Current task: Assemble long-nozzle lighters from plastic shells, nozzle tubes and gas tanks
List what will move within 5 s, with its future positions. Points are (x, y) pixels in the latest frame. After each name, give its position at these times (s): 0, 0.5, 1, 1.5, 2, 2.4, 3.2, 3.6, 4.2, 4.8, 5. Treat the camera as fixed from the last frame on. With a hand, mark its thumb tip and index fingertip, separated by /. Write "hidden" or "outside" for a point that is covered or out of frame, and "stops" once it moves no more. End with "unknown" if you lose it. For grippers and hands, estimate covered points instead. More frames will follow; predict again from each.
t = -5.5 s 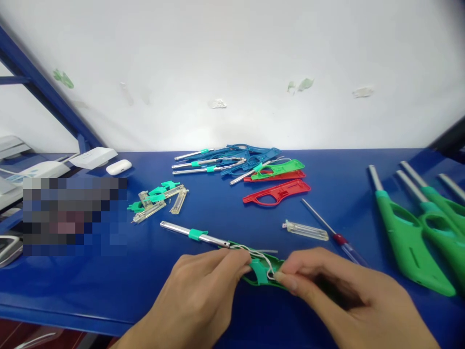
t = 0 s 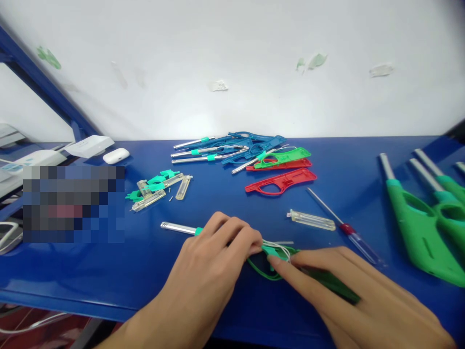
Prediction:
green lighter shell with nozzle tube: (266, 256) (267, 255) (266, 254) (268, 256) (271, 259) (271, 256) stops
left hand: (245, 259)/(261, 254) (251, 247)/(259, 254) (248, 242)/(259, 250) (242, 244)/(264, 250) (245, 242)/(260, 248) (243, 242)/(268, 248) (243, 244)/(266, 247) (243, 244)/(265, 246) (247, 241)/(265, 248) (247, 244)/(267, 249) (246, 245)/(266, 249)

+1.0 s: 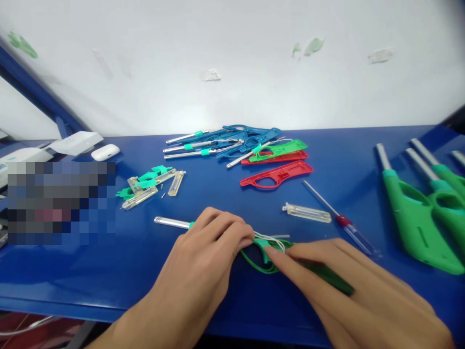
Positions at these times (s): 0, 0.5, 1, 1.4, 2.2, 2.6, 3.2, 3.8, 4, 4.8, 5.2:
green lighter shell with nozzle tube: (260, 248) (262, 251) (265, 253) (266, 250) (267, 250) (268, 250) (270, 250) stops
left hand: (243, 237)/(254, 244) (236, 239)/(258, 245) (240, 237)/(255, 243) (238, 237)/(263, 242) (238, 239)/(261, 242) (237, 239)/(260, 240) (241, 236)/(260, 242) (242, 238)/(262, 243) (240, 240)/(261, 243) (235, 243)/(258, 246) (238, 240)/(258, 247)
right hand: (333, 301)/(277, 259) (311, 279)/(268, 263) (315, 266)/(272, 271) (317, 271)/(272, 263) (321, 281)/(272, 259) (301, 282)/(273, 267) (319, 282)/(272, 261) (328, 298)/(273, 259) (332, 304)/(276, 262) (326, 288)/(277, 263) (326, 286)/(279, 267)

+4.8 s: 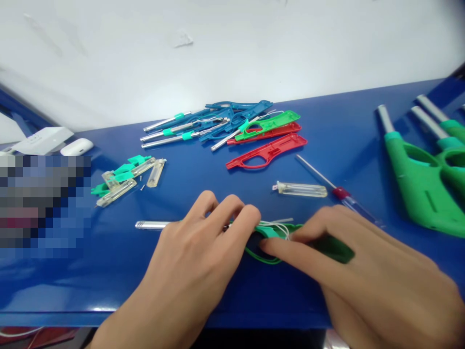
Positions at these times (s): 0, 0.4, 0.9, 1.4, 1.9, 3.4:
green lighter shell with nozzle tube: (260, 234) (261, 233) (260, 233) (260, 234) (258, 234) (276, 243)
left hand: (221, 231)/(247, 231) (225, 227)/(246, 232) (225, 225)/(246, 230) (229, 226)/(250, 231) (243, 224)/(251, 232) (252, 221)/(252, 241)
right hand: (321, 267)/(267, 247) (321, 266)/(270, 251) (315, 260)/(271, 249) (319, 263)/(268, 245) (278, 259)/(265, 241) (339, 257)/(311, 256)

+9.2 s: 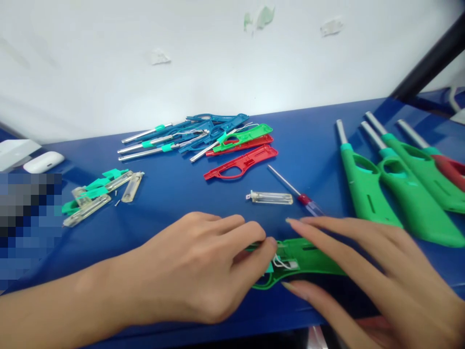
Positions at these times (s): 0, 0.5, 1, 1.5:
green lighter shell with nozzle tube: (272, 262) (273, 268) (275, 268) (242, 258)
left hand: (258, 246)/(254, 259) (264, 240)/(258, 257) (257, 251)/(271, 254) (206, 250)/(232, 238)

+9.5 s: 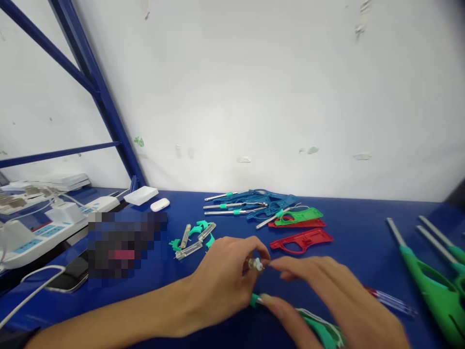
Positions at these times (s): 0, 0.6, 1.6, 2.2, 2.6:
clear plastic gas tank: (255, 264) (292, 229) (289, 258) (290, 252) (286, 255)
left hand: (257, 270)/(268, 267) (261, 244)/(255, 252) (258, 225)/(245, 252) (262, 237)/(263, 242) (263, 236)/(259, 243)

